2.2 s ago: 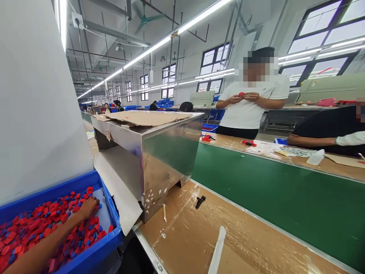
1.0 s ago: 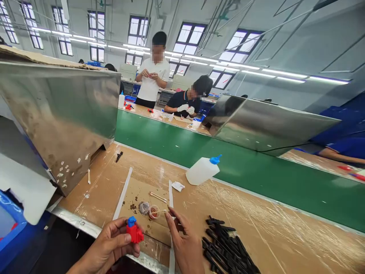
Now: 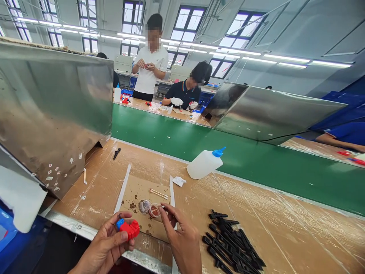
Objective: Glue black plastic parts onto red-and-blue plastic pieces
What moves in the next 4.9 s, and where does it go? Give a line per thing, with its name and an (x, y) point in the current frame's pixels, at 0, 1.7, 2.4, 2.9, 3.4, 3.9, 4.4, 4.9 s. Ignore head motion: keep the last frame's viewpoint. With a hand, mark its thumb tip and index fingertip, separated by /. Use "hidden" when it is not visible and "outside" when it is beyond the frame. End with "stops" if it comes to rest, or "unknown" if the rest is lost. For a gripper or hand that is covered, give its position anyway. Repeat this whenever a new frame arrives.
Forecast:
red-and-blue plastic piece: (128, 228) (100, 201) (96, 198) stops
black plastic part: hidden hidden (161, 263) (142, 242) (139, 239) (143, 237) stops
thin wooden glue stick: (157, 209) (161, 210) (161, 210) (161, 210) (157, 209) (163, 207) (166, 210) (178, 213)
left hand: (129, 231)/(129, 214) (100, 202)/(102, 196) (159, 271)/(167, 267) (142, 235)/(146, 237) (141, 229)/(146, 236) (144, 226)/(150, 235) stops
right hand: (161, 210)/(161, 205) outside/(232, 268) unknown

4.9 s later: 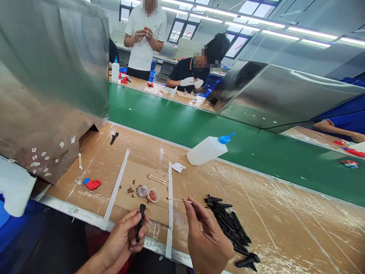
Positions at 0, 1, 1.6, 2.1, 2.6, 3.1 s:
thin wooden glue stick: (176, 199) (153, 208) (149, 210) (152, 210) (153, 208) (157, 206)
right hand: (187, 205)/(187, 200) (161, 214)/(162, 206) (156, 217)/(151, 209) (158, 209)/(159, 213) (157, 212)/(155, 209) (169, 207)/(167, 203)

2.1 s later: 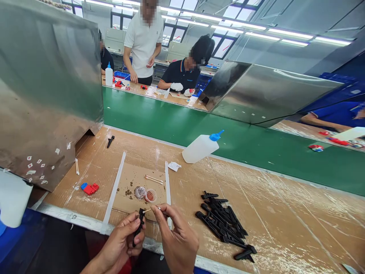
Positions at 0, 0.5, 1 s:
right hand: (155, 209)/(156, 213) (154, 212)/(151, 209) (166, 206)/(164, 203)

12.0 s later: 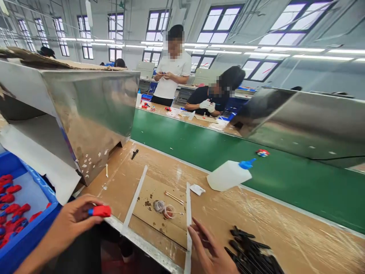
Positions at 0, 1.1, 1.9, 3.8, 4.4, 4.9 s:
red-and-blue plastic piece: (100, 211) (147, 221) (130, 210) (115, 185) stops
black plastic part: hidden hidden hidden (160, 250) (148, 230) (153, 229)
thin wooden glue stick: (176, 213) (170, 208) (177, 210) (177, 211) (177, 211) (170, 205)
left hand: (100, 217)/(101, 206) (148, 223)/(146, 217) (130, 209)/(130, 201) (161, 240)/(161, 230) (152, 227)/(157, 238) (154, 225)/(155, 238)
right hand: (188, 228)/(190, 219) (173, 208)/(171, 206) (182, 215)/(182, 207) unknown

